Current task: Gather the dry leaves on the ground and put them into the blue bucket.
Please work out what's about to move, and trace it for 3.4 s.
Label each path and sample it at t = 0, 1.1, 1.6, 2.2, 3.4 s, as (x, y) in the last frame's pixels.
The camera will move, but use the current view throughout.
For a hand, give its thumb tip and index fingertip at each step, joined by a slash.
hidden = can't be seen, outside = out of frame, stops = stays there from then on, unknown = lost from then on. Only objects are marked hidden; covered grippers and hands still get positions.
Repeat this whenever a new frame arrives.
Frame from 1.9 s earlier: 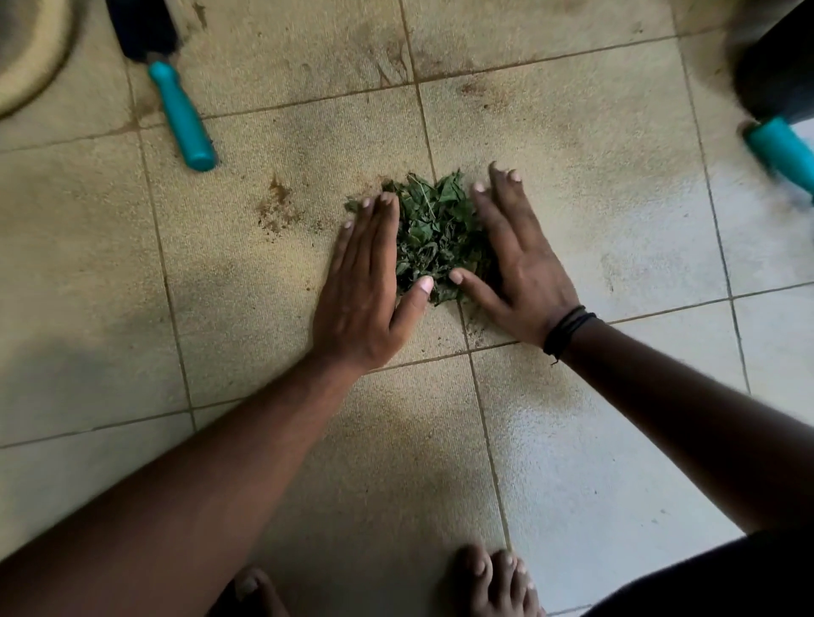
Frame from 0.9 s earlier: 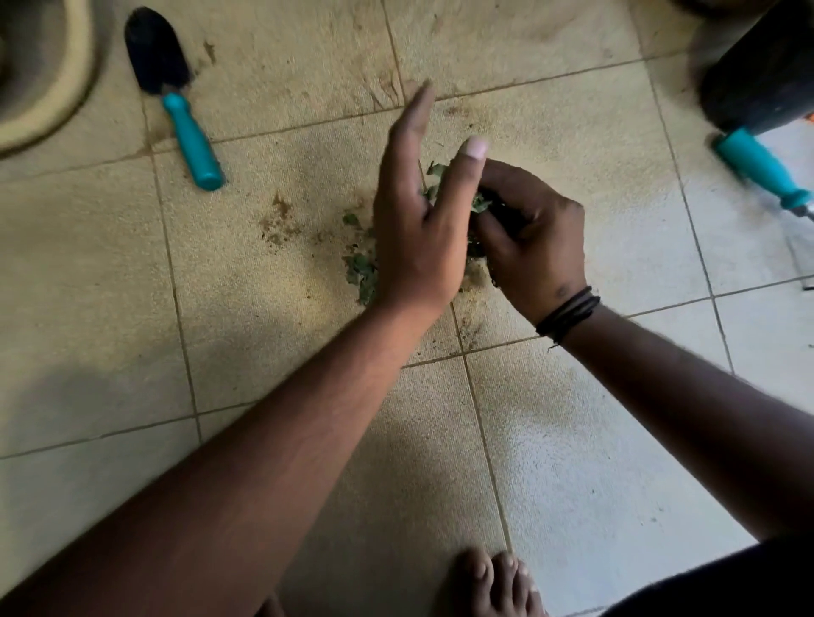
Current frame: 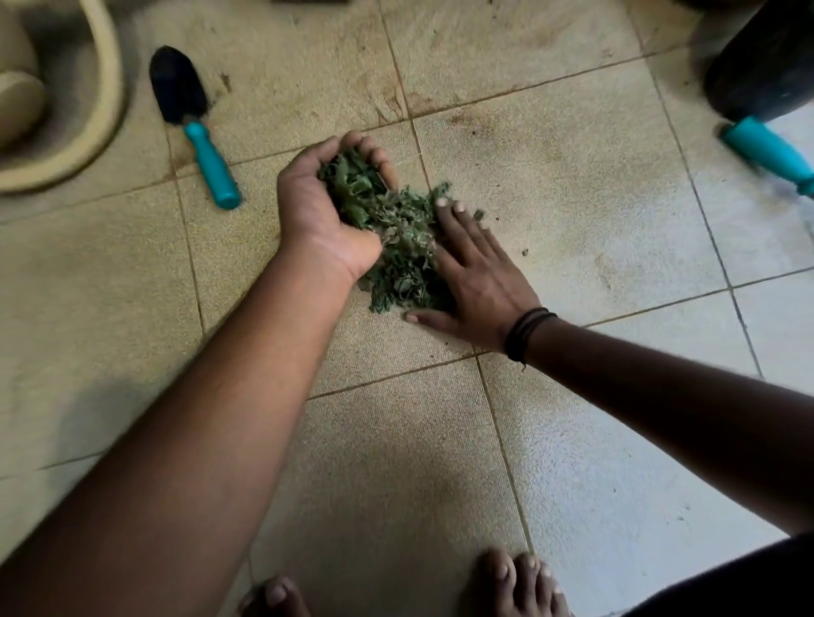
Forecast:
bunch of dry green leaves: (359, 191) (350, 197) (387, 198) (387, 231) (406, 212)
pile of dry green leaves: (410, 267) (408, 264) (403, 287) stops
left hand: (350, 149)/(366, 140) (345, 137)/(350, 146) (369, 138)/(380, 138) (375, 186)/(392, 185) (391, 165)/(418, 165)
right hand: (410, 304)/(423, 235) (427, 253)/(456, 193) (447, 198)/(416, 205) (447, 191)/(414, 187) (471, 220)/(487, 169)

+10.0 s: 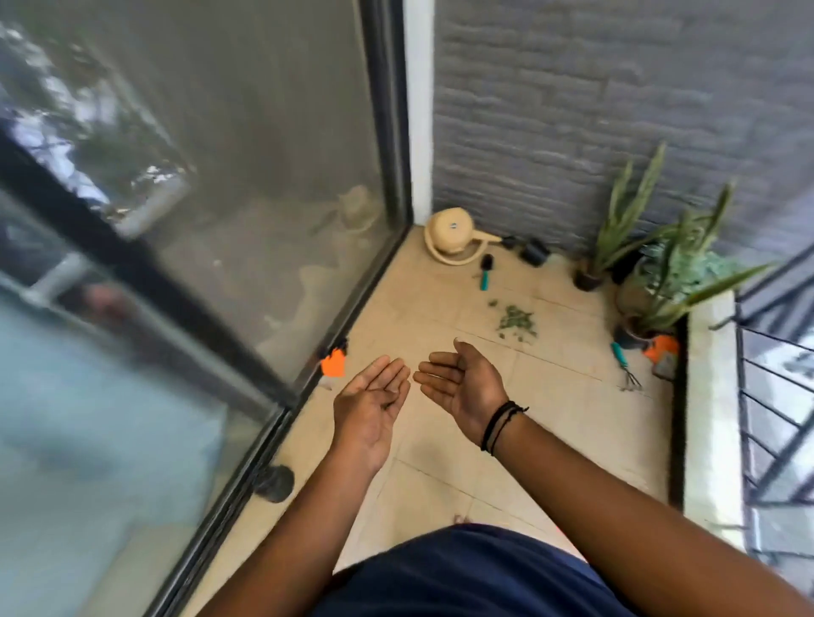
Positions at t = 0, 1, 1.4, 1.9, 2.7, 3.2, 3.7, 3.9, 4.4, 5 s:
pile of dry green leaves: (516, 321) (516, 321) (516, 321) (516, 321) (526, 326) (526, 323) (531, 323) (533, 321) (536, 320) (538, 315)
left hand: (399, 396)/(395, 362) (534, 245)/(549, 222) (524, 299)/(520, 297) (500, 318)/(494, 301) (515, 317)/(512, 302) (518, 322)/(518, 313) (529, 326)/(527, 309) (531, 320)/(532, 307) (533, 307)/(535, 300) (529, 301)/(533, 295)
right hand: (459, 343)/(434, 359) (545, 256)/(533, 263) (505, 321)/(508, 328) (487, 352)/(490, 338) (501, 345)/(536, 348) (511, 327)/(540, 329) (514, 337)/(544, 326) (519, 337)/(542, 325) (514, 333)/(520, 322) (518, 326)/(527, 316)

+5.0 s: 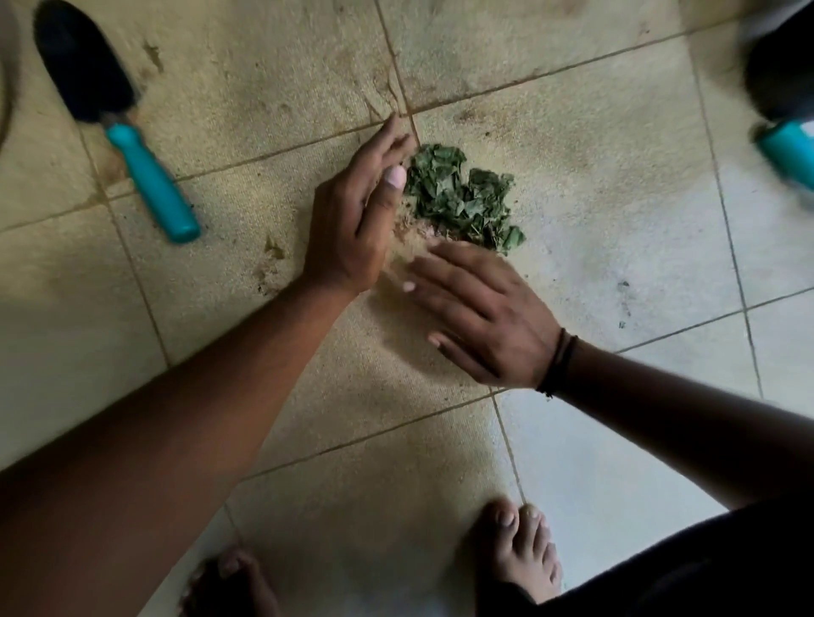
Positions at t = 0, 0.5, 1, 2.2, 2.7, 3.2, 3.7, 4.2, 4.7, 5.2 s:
pile of dry green leaves: (460, 200) (427, 187) (403, 208) (506, 270) (494, 219) (430, 174) (335, 147) (335, 178) (325, 174) (308, 162)
left hand: (391, 168)/(384, 118) (402, 178)/(350, 112) (382, 163)/(330, 102) (499, 163)/(524, 205) (483, 166)/(543, 172) (420, 131)/(450, 95) (310, 111)/(352, 73) (314, 154)/(355, 120) (303, 153)/(342, 117) (287, 137)/(331, 100)
right hand: (428, 319)/(430, 249) (388, 222)/(406, 133) (403, 206)/(379, 177) (507, 252)/(468, 211) (616, 153)/(629, 80) (556, 185)/(522, 173) (512, 350)/(583, 270) (428, 259)/(483, 175) (405, 366)/(388, 276) (368, 354)/(345, 258)

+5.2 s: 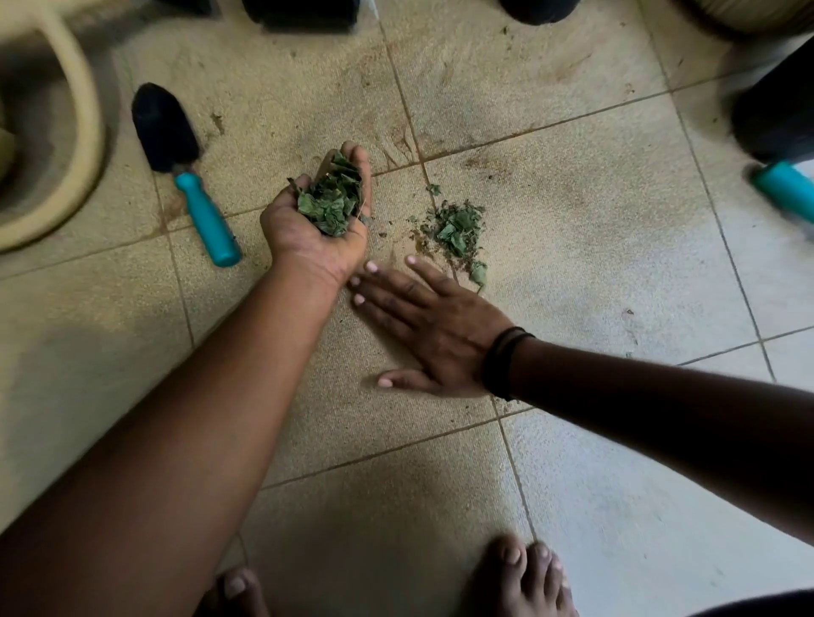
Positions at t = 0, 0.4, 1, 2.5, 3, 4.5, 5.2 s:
pile of dry green leaves: (331, 197) (331, 204) (354, 204) (365, 213) (375, 213) (439, 231) (324, 184)
left hand: (316, 180)/(354, 151) (316, 188)/(352, 157) (340, 183)/(378, 154) (354, 191)/(387, 160) (360, 185)/(396, 161) (438, 188)/(468, 195) (311, 149)/(345, 132)
right hand: (376, 370)/(361, 282) (383, 282)/(392, 197) (467, 257)/(466, 212) (447, 243)/(431, 197) (473, 274)/(469, 265) (492, 183)/(476, 172) (426, 281)/(483, 210)

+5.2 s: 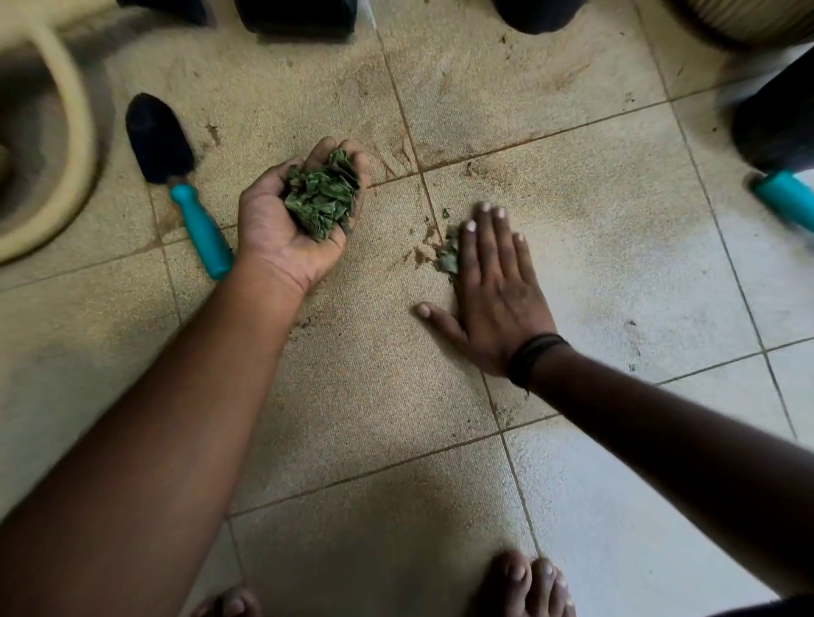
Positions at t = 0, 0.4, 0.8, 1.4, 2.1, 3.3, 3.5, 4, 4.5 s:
pile of dry green leaves: (322, 196) (320, 200) (343, 207) (371, 219) (389, 226) (438, 239) (439, 234) (445, 240) (372, 210)
left hand: (308, 161)/(343, 144) (306, 170)/(340, 150) (327, 174)/(365, 155) (357, 185)/(396, 169) (377, 194)/(412, 178) (442, 207)/(483, 201) (440, 203)/(480, 196) (442, 215)/(479, 216) (356, 180)/(394, 162)
right hand: (426, 293)/(482, 221) (379, 411)/(367, 321) (412, 295)/(430, 211) (450, 217)/(440, 181) (430, 285)/(440, 207) (433, 298)/(423, 250) (438, 285)/(428, 259) (446, 246)/(450, 237) (494, 218)/(521, 160)

